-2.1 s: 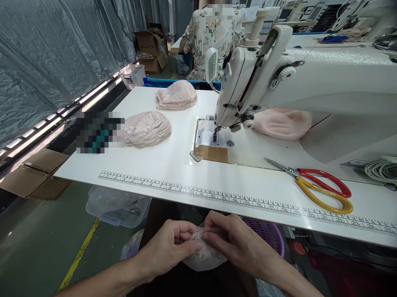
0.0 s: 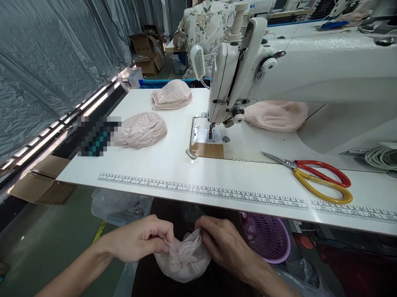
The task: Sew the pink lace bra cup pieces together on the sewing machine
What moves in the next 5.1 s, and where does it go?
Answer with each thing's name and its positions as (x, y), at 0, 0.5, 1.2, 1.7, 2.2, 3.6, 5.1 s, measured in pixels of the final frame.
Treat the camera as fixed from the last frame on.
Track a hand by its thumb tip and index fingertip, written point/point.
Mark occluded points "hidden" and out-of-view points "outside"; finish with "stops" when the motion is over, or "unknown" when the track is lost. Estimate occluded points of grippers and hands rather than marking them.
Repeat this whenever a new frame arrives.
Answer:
pink lace bra cup piece with sheer lining: (184, 259) (182, 247) (182, 247) (180, 248) (180, 246) (185, 252) (183, 241)
left hand: (174, 246)/(170, 256) (173, 229)/(181, 232) (174, 232)/(182, 237) (171, 234)/(181, 240) (168, 248)/(177, 241) (177, 252)/(183, 247) (178, 247)/(181, 237)
right hand: (207, 234)/(199, 237) (200, 245)/(203, 231) (198, 237)/(203, 247) (192, 264)/(188, 236) (188, 252)/(194, 259) (197, 254)/(199, 255) (185, 250)/(197, 249)

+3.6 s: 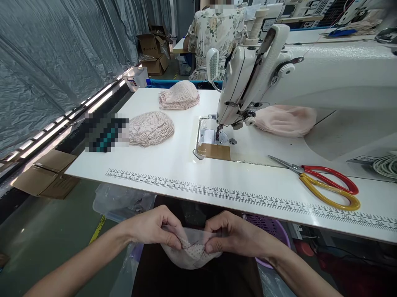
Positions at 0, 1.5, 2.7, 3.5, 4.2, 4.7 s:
pink lace bra cup piece with sheer lining: (192, 250) (190, 239) (194, 246) (194, 245) (198, 252) (189, 213)
left hand: (185, 250)/(190, 245) (186, 245)/(187, 235) (190, 242)/(190, 251) (191, 244)/(191, 248) (191, 257)/(194, 253) (185, 205)/(183, 208)
right hand: (205, 253)/(206, 254) (194, 248)/(204, 248) (202, 251)/(207, 259) (204, 250)/(206, 256) (210, 258)/(209, 258) (180, 230)/(173, 216)

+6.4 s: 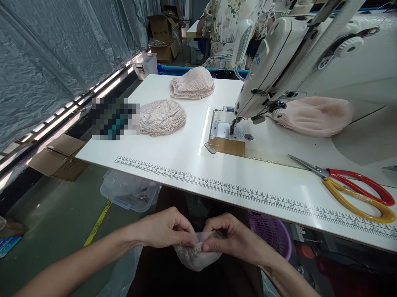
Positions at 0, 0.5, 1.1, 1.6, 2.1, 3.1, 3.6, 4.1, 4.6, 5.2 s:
pink lace bra cup piece with sheer lining: (198, 252) (199, 249) (205, 242) (204, 244) (205, 248) (204, 245) (203, 243) (204, 248) stops
left hand: (194, 242)/(199, 249) (191, 243)/(197, 245) (191, 244)/(196, 244) (190, 243)/(197, 241) (195, 247)/(198, 245) (205, 253)/(204, 248) (204, 249)/(201, 248) (199, 256)/(204, 253) (194, 253)/(201, 253) (198, 258)/(190, 258)
right hand: (203, 252)/(202, 249) (211, 239)/(211, 241) (214, 234)/(216, 236) (215, 236)/(218, 238) (212, 242)/(213, 242) (209, 250)/(212, 250) (210, 240)/(216, 244) (214, 238)/(215, 244) (211, 242)/(212, 248) (206, 242)/(209, 248)

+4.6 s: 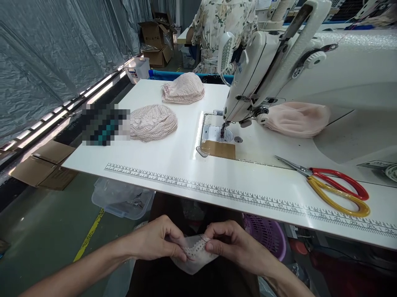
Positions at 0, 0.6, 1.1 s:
left hand: (187, 260)/(194, 259) (191, 266)/(182, 266) (202, 256)/(189, 259)

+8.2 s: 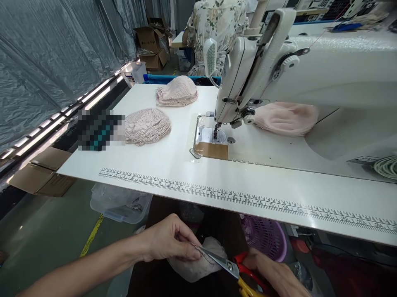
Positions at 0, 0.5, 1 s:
left hand: (204, 259)/(205, 254) (201, 252)/(203, 245) (201, 257)/(201, 255)

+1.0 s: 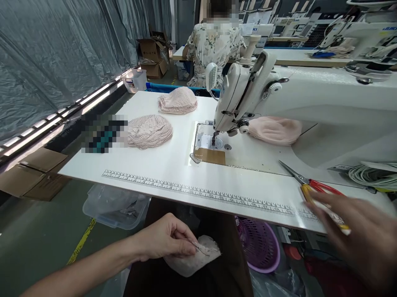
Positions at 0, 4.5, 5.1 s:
left hand: (202, 253)/(201, 253) (148, 171)/(151, 164) (151, 119)/(155, 126)

